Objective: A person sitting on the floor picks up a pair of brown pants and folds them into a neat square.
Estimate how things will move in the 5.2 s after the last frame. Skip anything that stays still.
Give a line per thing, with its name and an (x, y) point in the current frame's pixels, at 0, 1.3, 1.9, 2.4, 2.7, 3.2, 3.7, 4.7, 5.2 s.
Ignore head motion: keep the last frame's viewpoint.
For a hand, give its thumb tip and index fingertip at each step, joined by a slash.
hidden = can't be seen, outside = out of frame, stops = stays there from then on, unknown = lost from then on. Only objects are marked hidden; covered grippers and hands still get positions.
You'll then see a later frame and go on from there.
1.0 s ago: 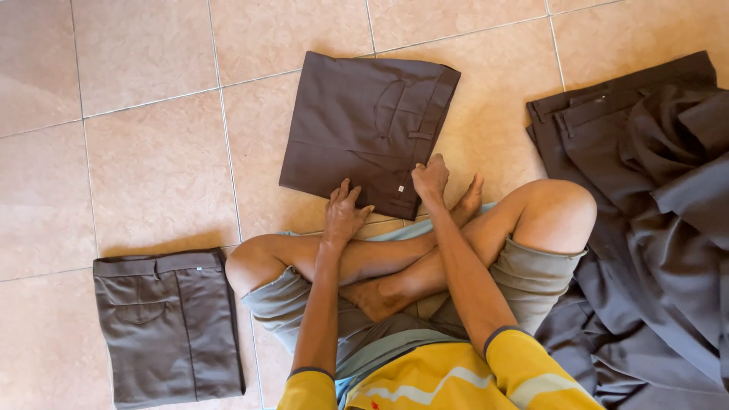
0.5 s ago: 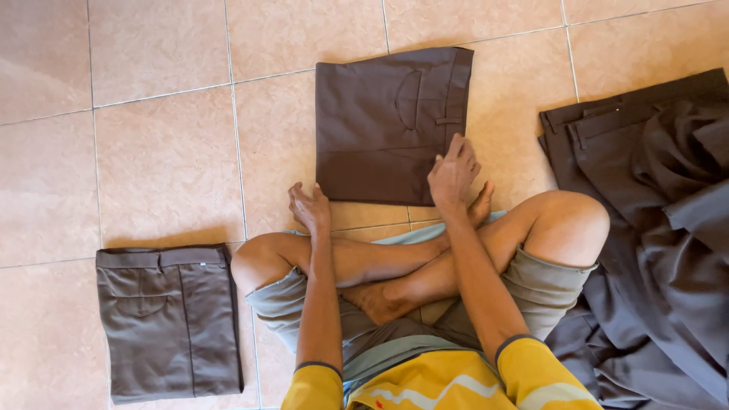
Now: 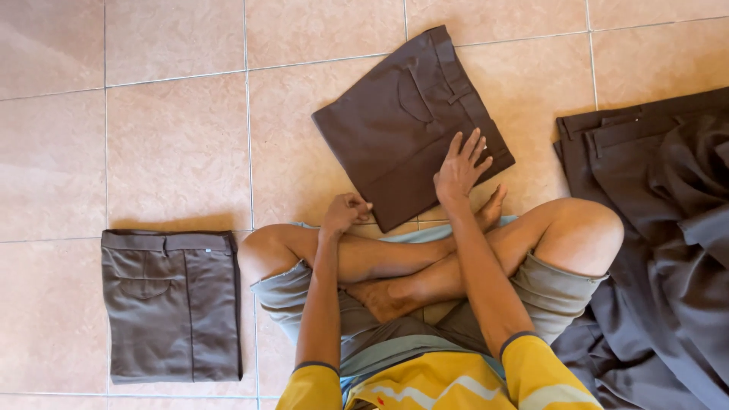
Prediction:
folded dark brown pants: (410, 130) (399, 128) (379, 127) (369, 139) stops
left hand: (369, 206)/(365, 206) (315, 160)/(314, 165) (322, 172)/(311, 171) (356, 170)/(332, 153) (353, 160)/(317, 149) (354, 164)/(315, 148) (364, 170)/(321, 153) (371, 172)/(334, 147) (368, 172)/(327, 148)
right hand: (441, 173)/(459, 140) (416, 220)/(413, 215) (407, 208)/(411, 208) (442, 179)/(452, 175) (395, 172)/(418, 142) (424, 163)/(446, 146) (409, 161)/(432, 137) (388, 169)/(403, 139) (412, 155)/(432, 131)

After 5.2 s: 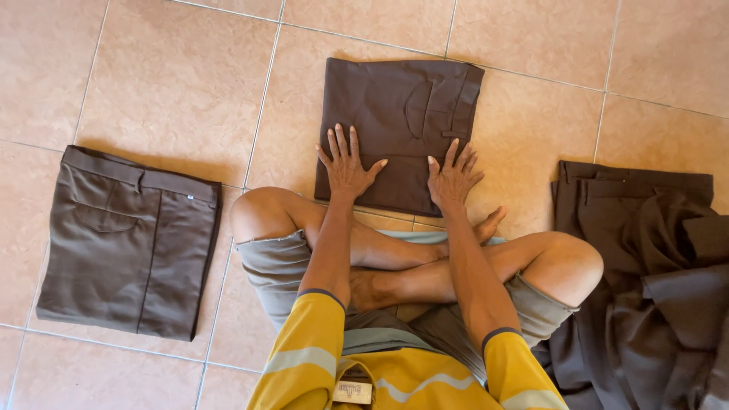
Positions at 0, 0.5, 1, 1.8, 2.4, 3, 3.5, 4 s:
folded dark brown pants: (399, 136) (399, 136) (399, 136) (404, 137) (405, 135) (372, 136) (161, 183) (9, 283)
left hand: (387, 163)/(353, 128) (388, 164)/(354, 132) (348, 149)/(311, 137) (345, 146)/(314, 137) (348, 147)/(326, 143) (314, 146)/(301, 143) (126, 229)/(106, 260) (39, 341)/(44, 360)
right hand: (431, 158)/(456, 140) (432, 155)/(456, 138) (444, 154)/(470, 158) (448, 152)/(476, 159) (445, 152)/(469, 154) (434, 116)/(442, 106) (252, 116)/(252, 99) (76, 189)/(70, 170)

